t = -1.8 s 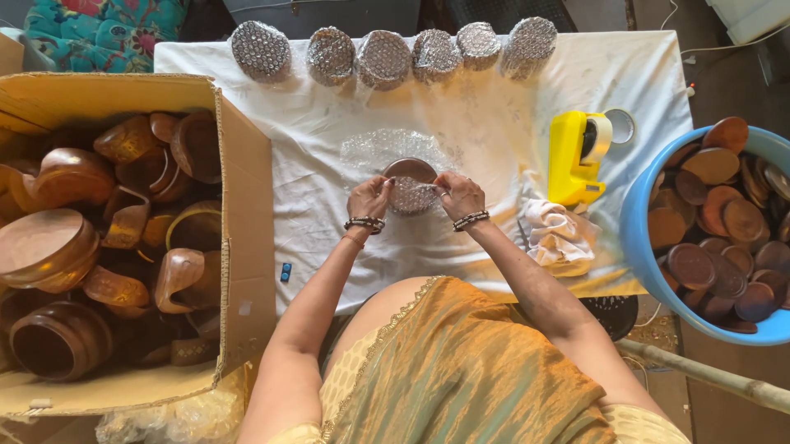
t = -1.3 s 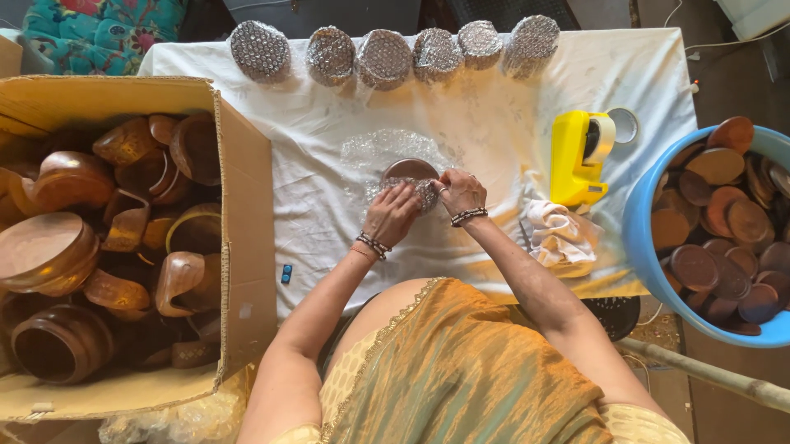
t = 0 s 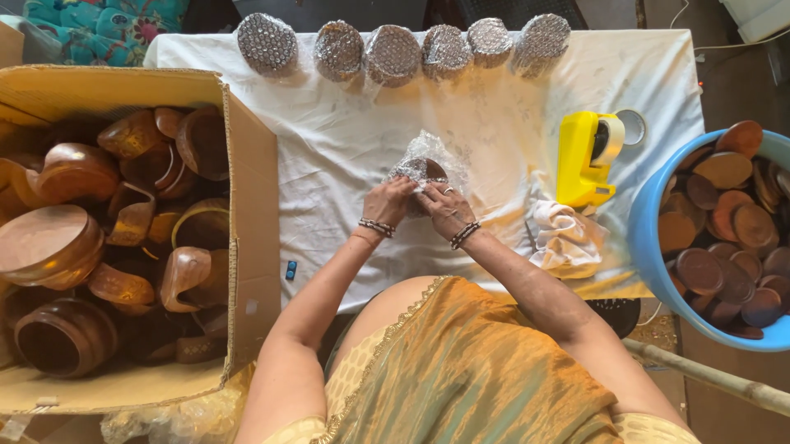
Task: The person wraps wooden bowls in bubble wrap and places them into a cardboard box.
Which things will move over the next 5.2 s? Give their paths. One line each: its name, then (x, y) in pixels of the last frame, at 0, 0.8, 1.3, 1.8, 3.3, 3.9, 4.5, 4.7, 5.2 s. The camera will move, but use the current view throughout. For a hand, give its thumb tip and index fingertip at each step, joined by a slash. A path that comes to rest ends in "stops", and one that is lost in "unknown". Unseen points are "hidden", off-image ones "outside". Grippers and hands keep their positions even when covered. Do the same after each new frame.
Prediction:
left hand: (408, 189)/(413, 185) (378, 224)/(366, 193) (408, 192)/(407, 193) (410, 191)/(413, 189) (409, 197)/(418, 194) (410, 199)/(416, 194) (411, 200)/(417, 201) (411, 199)/(416, 200) (411, 198)/(404, 158)
right hand: (429, 204)/(417, 190) (421, 212)/(417, 187) (423, 213)/(417, 190) (433, 210)/(417, 188) (442, 182)/(439, 183) (425, 186)/(431, 177) (436, 148)/(445, 149) (431, 157)/(429, 154) (423, 200)/(418, 195)

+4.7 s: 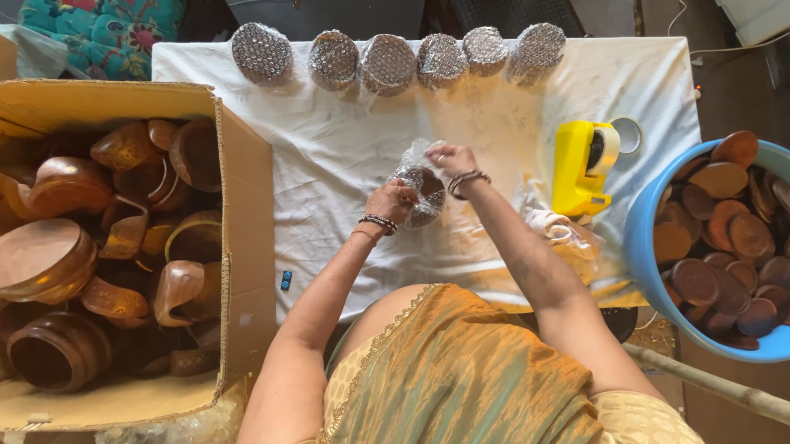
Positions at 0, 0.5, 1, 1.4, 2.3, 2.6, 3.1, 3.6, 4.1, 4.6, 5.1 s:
round wooden bowl: (418, 195) (422, 191) (424, 187) (424, 187) (418, 171) (422, 171) (422, 176) (427, 176) (422, 184) stops
left hand: (411, 201)/(416, 202) (411, 200)/(404, 160) (412, 193)/(412, 180) (411, 190)/(413, 185) (423, 185)/(419, 181) (421, 186)/(419, 183) (423, 187)/(424, 179) (421, 189)/(419, 180) stops
right hand: (431, 158)/(429, 156) (423, 202)/(418, 197) (429, 212)/(421, 189) (462, 179)/(459, 182) (433, 179)/(435, 147) (432, 187)/(419, 168) (436, 189)/(426, 177) (452, 212)/(450, 193) (609, 181)/(616, 182) (600, 187)/(596, 187) (603, 209)/(600, 215)

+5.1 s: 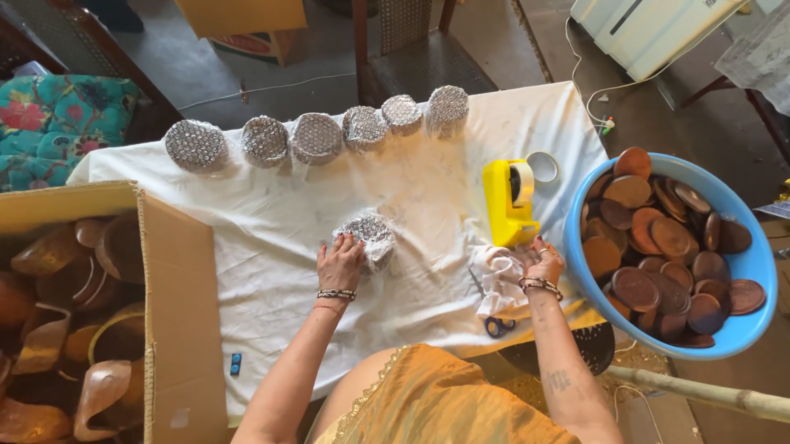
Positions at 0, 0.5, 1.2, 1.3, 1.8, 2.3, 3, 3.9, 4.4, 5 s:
round wooden bowl: (367, 241) (367, 243) (365, 241) (366, 241) (362, 243) (365, 242) (367, 242) (373, 242) (368, 238) (296, 221)
bubble wrap sheet: (367, 238) (367, 240) (365, 238) (365, 235) (361, 237) (365, 239) (367, 241) (373, 240) (368, 237) (296, 221)
left hand: (363, 252)/(362, 245) (364, 252)/(363, 245) (366, 254)/(365, 243) (366, 252)/(363, 246) (366, 253)/(364, 242) (367, 255)/(364, 242) (354, 250)/(358, 232) (380, 273)/(356, 224) (372, 265)/(369, 227) (283, 226)/(293, 229)
right hand: (540, 238)/(539, 244) (530, 236)/(527, 248) (393, 238)/(389, 241) (369, 240)/(375, 251) (367, 247)/(380, 256) (379, 252)/(394, 268) (400, 262)/(405, 261) (389, 258)/(395, 246) (404, 257)/(402, 255) (418, 270)/(414, 272)

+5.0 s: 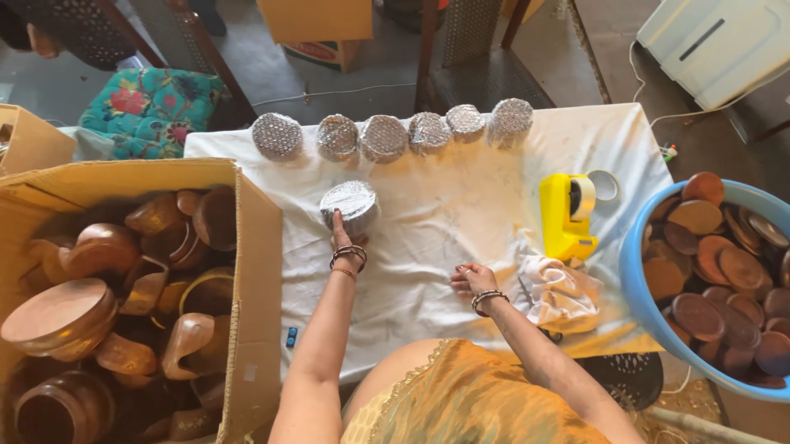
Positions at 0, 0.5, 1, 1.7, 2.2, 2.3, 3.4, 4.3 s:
round wooden bowl: (349, 206) (351, 210) (305, 173) (296, 175) stops
bubble wrap sheet: (349, 206) (351, 210) (305, 173) (296, 175) stops
large wooden bowl: (61, 318) (61, 318) (61, 318) (61, 318) (61, 318) (61, 318) (71, 307) (89, 278)
round wooden bowl: (207, 296) (207, 296) (207, 296) (207, 296) (207, 296) (207, 296) (207, 296) (208, 266)
left hand: (336, 210)/(344, 215) (350, 218)/(337, 224) (308, 184)/(294, 192) (345, 235)/(311, 220) (388, 282)/(372, 256) (383, 272)/(373, 254) (62, 300)/(12, 324) (180, 266)/(180, 243)

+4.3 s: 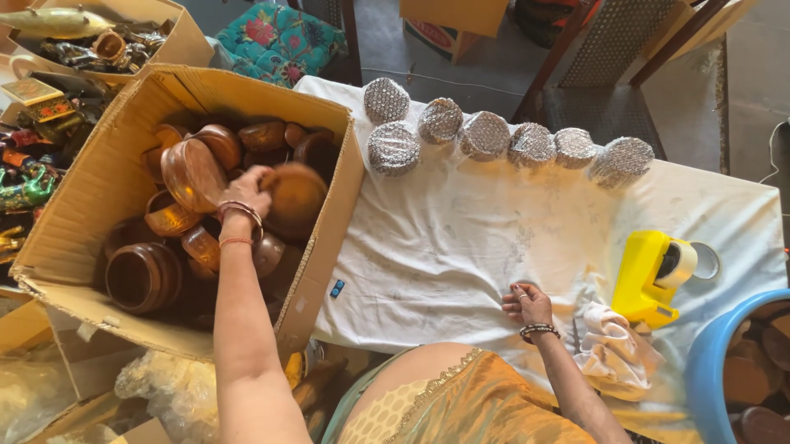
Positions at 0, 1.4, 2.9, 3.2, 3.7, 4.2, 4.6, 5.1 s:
round wooden bowl: (293, 200) (486, 259) (488, 263) (482, 252) (487, 252) (483, 263) (482, 267) (475, 275)
white wiping cloth: (614, 348) (614, 348) (596, 320) (498, 260) (501, 259) (513, 246) (499, 257) (479, 271)
left hand: (266, 191)/(272, 172) (449, 276)/(446, 260) (473, 292)/(476, 287) (470, 287)/(477, 284) (465, 255)/(467, 240) (467, 254)/(472, 241) stops
right hand: (516, 286)/(511, 286) (538, 304)/(539, 301) (587, 319)/(591, 312) (502, 268)/(503, 259) (492, 249)/(494, 247) (478, 263)/(478, 254) (476, 275)/(469, 264) (490, 268)/(497, 257)

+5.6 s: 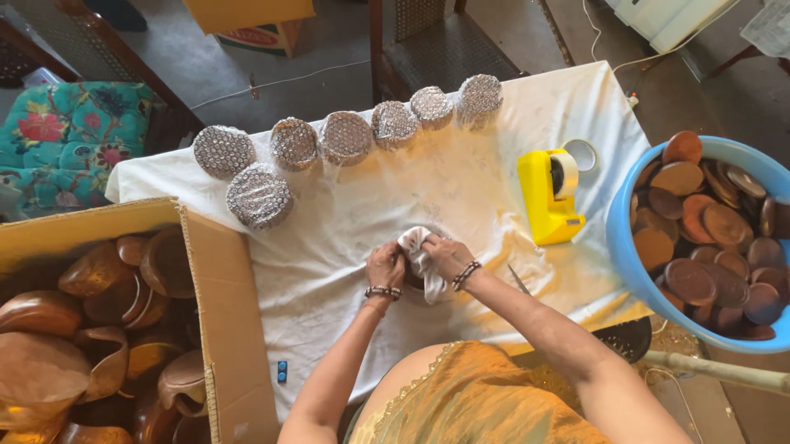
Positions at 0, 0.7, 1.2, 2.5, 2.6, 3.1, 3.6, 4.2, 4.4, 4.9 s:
round wooden bowl: (420, 257) (402, 238) (404, 237) (402, 222) (400, 225) (417, 229) (414, 242) stops
white wiping cloth: (425, 259) (414, 234) (406, 242) (422, 236) (393, 272) (408, 262) (433, 242) (431, 241) (399, 284) (437, 243)
left hand: (400, 252)/(399, 244) (385, 222)/(387, 210) (386, 219)/(389, 210) (381, 230)/(386, 213) (376, 232)/(391, 218) (385, 229)/(412, 221) (384, 230)/(416, 229) (385, 235)/(408, 231) (385, 233)/(412, 230) (381, 230)/(408, 226)
right hand: (433, 254)/(424, 248) (405, 254)/(400, 245) (410, 227)/(403, 217) (393, 236)/(401, 229) (401, 229)/(397, 227) (405, 251)/(412, 225) (396, 280)/(413, 262) (397, 280)/(404, 249) (406, 248)/(404, 248) (396, 280)/(409, 267)

